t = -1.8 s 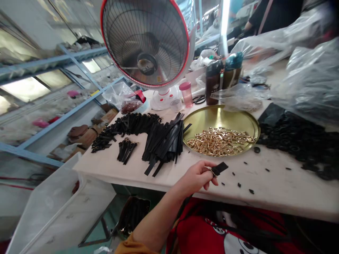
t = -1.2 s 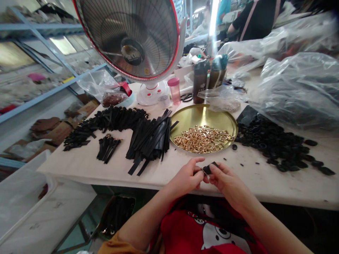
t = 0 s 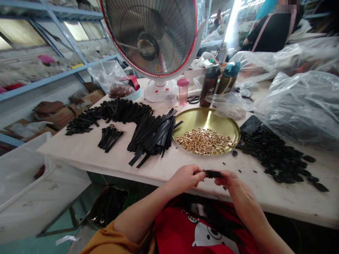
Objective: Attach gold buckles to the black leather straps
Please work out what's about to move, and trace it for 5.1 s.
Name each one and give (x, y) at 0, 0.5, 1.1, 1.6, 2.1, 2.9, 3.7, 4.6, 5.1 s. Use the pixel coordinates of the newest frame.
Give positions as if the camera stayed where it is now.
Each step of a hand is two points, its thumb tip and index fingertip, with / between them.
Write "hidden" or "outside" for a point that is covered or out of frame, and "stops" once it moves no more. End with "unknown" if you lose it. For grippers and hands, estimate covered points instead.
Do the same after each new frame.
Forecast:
black leather strap with gold buckle: (211, 174) (207, 183) (201, 181) (203, 183) (206, 182) (211, 183) (213, 182) (201, 163) (199, 163)
black leather strap: hidden hidden hidden hidden hidden hidden hidden (162, 126) (213, 177)
left hand: (205, 174)/(203, 180) (212, 183)/(205, 177) (199, 184)/(203, 182) (206, 190)/(208, 184) (206, 187)/(205, 184) (208, 186)/(211, 186) (210, 185)/(209, 188) (161, 132)/(160, 133) (206, 177)/(211, 179)
right hand: (226, 173)/(214, 175) (210, 181)/(208, 180) (208, 180)/(212, 186) (208, 183)/(211, 188) (211, 181)/(214, 185) (212, 182)/(213, 186) (216, 180)/(213, 182) (222, 168)/(222, 166) (232, 167)/(228, 165)

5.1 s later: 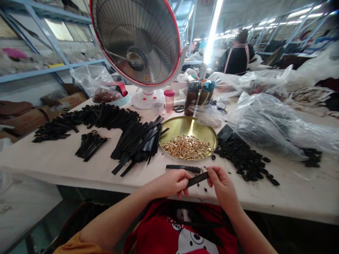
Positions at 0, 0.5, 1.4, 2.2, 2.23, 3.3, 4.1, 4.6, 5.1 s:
black leather strap: (195, 181) (184, 178) (183, 187) (193, 176) (193, 176) (194, 179) (193, 182) (191, 166) (190, 170)
gold buckle: hidden hidden hidden hidden hidden hidden hidden (199, 153) (195, 165)
small black keeper loop: hidden (213, 156) (213, 156) (205, 176) (205, 176) (199, 175) (199, 179) hidden hidden
left hand: (189, 180)/(193, 182) (190, 175)/(196, 170) (189, 175)/(194, 169) (192, 177)/(194, 183) (193, 178)/(193, 184) (192, 183)/(193, 192) (192, 186)/(197, 179) (188, 167)/(191, 166) (188, 171)/(188, 173)
right hand: (210, 169)/(207, 169) (216, 159)/(215, 158) (217, 163)/(214, 160) (206, 176)/(203, 170) (205, 176)/(203, 170) (201, 176)/(200, 172) (199, 178)/(198, 178) (199, 156)/(198, 157) (196, 163)/(199, 165)

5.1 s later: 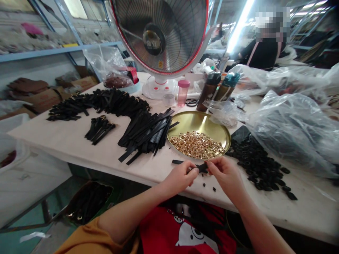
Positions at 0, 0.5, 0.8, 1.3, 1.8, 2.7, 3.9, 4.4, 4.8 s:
black leather strap: (199, 169) (198, 175) (197, 177) (198, 180) (199, 183) (202, 183) stops
gold buckle: (206, 164) (205, 172) (204, 174) (207, 173) (206, 176) (202, 181) (201, 185) (197, 184) (197, 187)
left hand: (197, 170)/(196, 172) (202, 178)/(201, 178) (200, 179)/(201, 179) (197, 183)/(197, 185) (199, 188)/(198, 194) (200, 191)/(200, 195) (198, 191)/(196, 192) (201, 189)/(195, 191) (197, 189)/(192, 193)
right hand: (207, 163)/(209, 166) (206, 174)/(204, 173) (206, 175)/(204, 174) (209, 176)/(211, 176) (209, 179)/(212, 180) (203, 185)/(202, 182) (205, 186)/(203, 182) (201, 189)/(197, 186) (203, 187)/(202, 191)

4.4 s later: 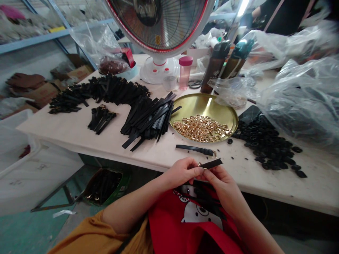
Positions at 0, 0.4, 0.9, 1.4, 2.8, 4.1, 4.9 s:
black leather strap: (208, 166) (206, 165) (206, 168) (207, 163) (203, 149) (204, 162) (208, 160)
gold buckle: (201, 166) (201, 168) (199, 166) (201, 162) hidden hidden (200, 159)
left hand: (205, 170)/(198, 172) (201, 170)/(196, 174) (202, 168)/(196, 173) (204, 168)/(202, 163) (203, 152)/(203, 154) (202, 165)/(202, 171) (201, 165)/(204, 157)
right hand: (205, 170)/(201, 167) (207, 168)/(206, 172) (204, 170)/(207, 171) (206, 164)/(205, 167) (213, 146)/(212, 149) (211, 162)/(207, 159) (213, 160)/(206, 164)

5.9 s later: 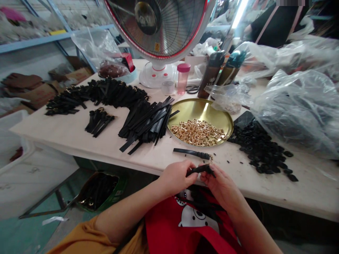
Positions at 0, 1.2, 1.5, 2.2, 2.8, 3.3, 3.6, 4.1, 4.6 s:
black leather strap: (199, 169) (198, 176) (199, 180) (201, 176) (201, 177) (203, 182) (205, 175) (201, 168) (201, 164)
gold buckle: (210, 164) (211, 176) (214, 180) (218, 177) (218, 177) hidden hidden hidden hidden
left hand: (197, 175)/(196, 172) (198, 179)/(203, 179) (199, 182)/(203, 182) (200, 178)/(196, 186) (203, 185)/(197, 189) (205, 185)/(202, 193) (207, 179)/(199, 186) (202, 173)/(196, 177) (200, 167)/(194, 168)
right hand: (210, 166)/(204, 166) (202, 174)/(202, 174) (202, 178)/(202, 180) (205, 172)/(204, 175) (206, 172)/(203, 174) (208, 176)/(201, 171) (211, 169)/(204, 164) (207, 167)/(207, 166) (210, 162)/(207, 162)

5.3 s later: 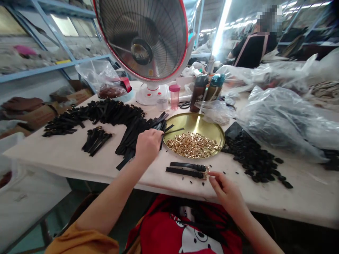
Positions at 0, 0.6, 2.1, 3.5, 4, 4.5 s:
black leather strap: (159, 128) (202, 171) (199, 175) (196, 170) (189, 167) (185, 165)
left hand: (162, 139)/(163, 137) (198, 172)/(193, 171) (195, 180)/(197, 180) (195, 173)/(198, 169) (187, 171)/(189, 174) (187, 169)/(187, 171)
right hand: (211, 178)/(209, 176) (214, 190)/(213, 197) (215, 173)/(213, 167) (207, 165)/(204, 165) (207, 153)/(210, 153) (209, 151)/(209, 152)

